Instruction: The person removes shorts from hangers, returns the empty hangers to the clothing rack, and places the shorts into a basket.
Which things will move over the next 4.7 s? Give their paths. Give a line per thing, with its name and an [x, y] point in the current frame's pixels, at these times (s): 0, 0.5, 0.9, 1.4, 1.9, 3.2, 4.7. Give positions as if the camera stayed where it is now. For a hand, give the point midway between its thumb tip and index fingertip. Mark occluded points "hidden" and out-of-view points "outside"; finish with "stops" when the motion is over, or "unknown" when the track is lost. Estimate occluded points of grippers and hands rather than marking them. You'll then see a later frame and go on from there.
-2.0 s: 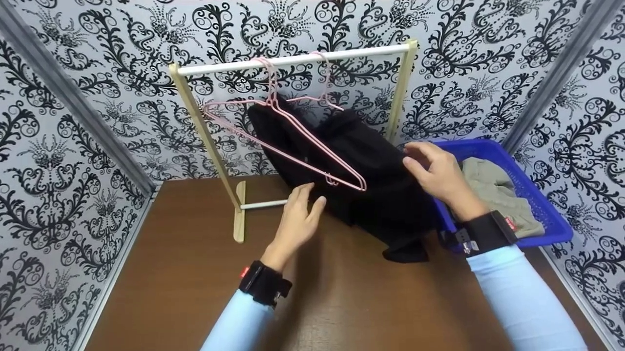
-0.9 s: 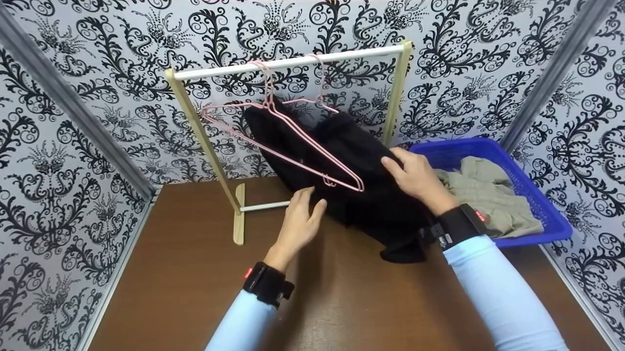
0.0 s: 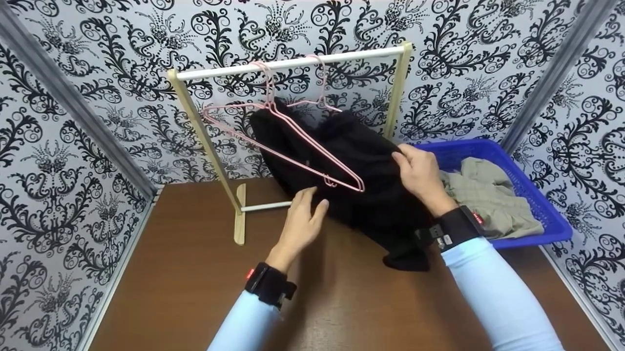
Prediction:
black shorts: [356, 175] [361, 173] [365, 173] [368, 177] [371, 182] [364, 204] [352, 231]
pink hanger: [321, 103] [332, 94] [338, 96] [347, 104] [357, 110] [362, 144] [350, 187]
left hand: [323, 196] [323, 197] [323, 197] [321, 199] [320, 201] [312, 208] [305, 210]
right hand: [400, 159] [410, 150] [417, 152] [424, 162] [428, 171] [425, 203] [416, 238]

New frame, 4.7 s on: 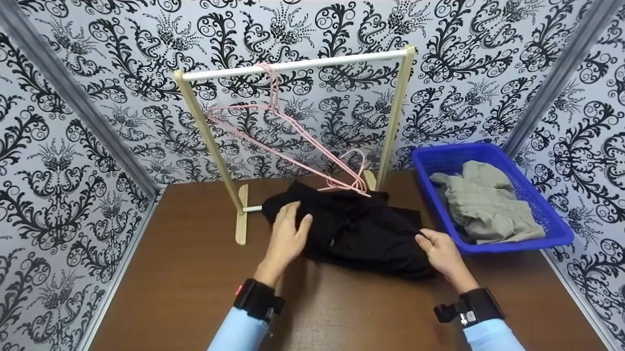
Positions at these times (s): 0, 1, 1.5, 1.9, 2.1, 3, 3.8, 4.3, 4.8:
black shorts: [353, 232] [350, 241] [351, 243] [349, 246] [348, 246] [344, 249] [347, 249] stops
pink hanger: [352, 188] [348, 203] [347, 206] [342, 209] [339, 211] [325, 215] [354, 218] [362, 221] [363, 226]
left hand: [306, 211] [297, 204] [298, 211] [298, 221] [295, 225] [279, 236] [296, 225] [302, 222] [300, 230]
right hand: [417, 240] [419, 251] [417, 250] [414, 248] [412, 244] [404, 237] [389, 238] [397, 245] [397, 254]

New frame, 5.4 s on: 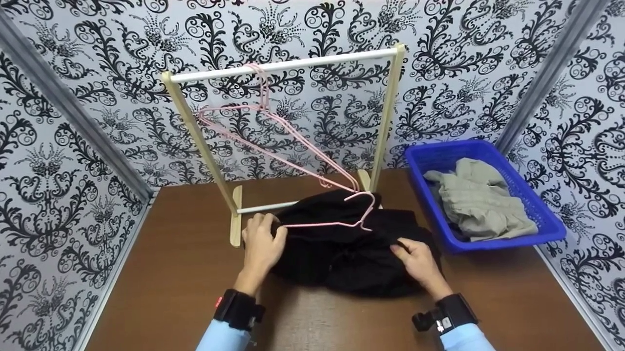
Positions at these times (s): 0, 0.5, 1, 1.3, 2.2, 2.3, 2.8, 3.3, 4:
left hand: [283, 229] [272, 222] [268, 219] [268, 216] [264, 213] [264, 213] [257, 212] [262, 219] [267, 227]

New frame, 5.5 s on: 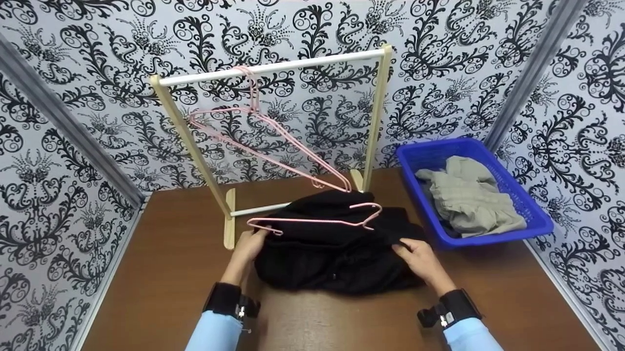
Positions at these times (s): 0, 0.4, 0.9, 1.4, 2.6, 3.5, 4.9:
pink hanger: [359, 224] [359, 224] [360, 222] [360, 220] [360, 218] [357, 220] [339, 209]
left hand: [268, 231] [272, 238] [272, 236] [271, 235] [279, 213] [331, 218] [313, 212]
right hand: [393, 250] [393, 250] [394, 249] [397, 250] [396, 248] [396, 250] [400, 228]

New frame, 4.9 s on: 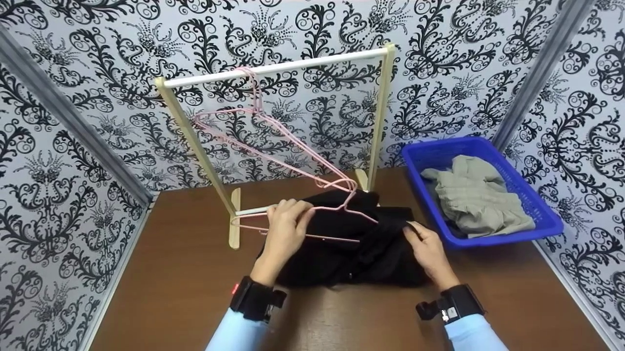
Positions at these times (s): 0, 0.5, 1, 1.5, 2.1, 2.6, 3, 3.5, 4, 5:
pink hanger: [342, 209] [336, 206] [327, 204] [321, 202] [316, 198] [310, 197] [305, 195] [301, 194] [289, 186] [304, 192]
left hand: [317, 212] [310, 211] [301, 210] [295, 209] [290, 206] [284, 204] [278, 201] [275, 200] [263, 194] [276, 198]
right hand: [404, 228] [410, 227] [414, 224] [414, 225] [416, 227] [419, 227] [421, 226] [423, 229] [422, 230] [416, 224]

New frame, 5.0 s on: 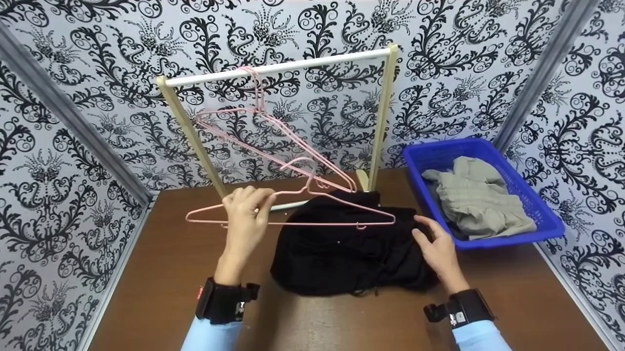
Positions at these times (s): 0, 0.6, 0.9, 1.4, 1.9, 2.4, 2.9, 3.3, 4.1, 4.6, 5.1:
pink hanger: [306, 192] [318, 188] [316, 185] [308, 178] [309, 155] [307, 130] [287, 113] [272, 107] [259, 108] [260, 114] [259, 115]
left hand: [278, 199] [290, 193] [288, 189] [281, 182] [265, 182] [262, 185] [263, 182] [264, 183] [272, 192] stops
right hand: [417, 225] [405, 224] [401, 227] [406, 218] [409, 209] [403, 193] [387, 176] [373, 169] [347, 168] [344, 170] [342, 179]

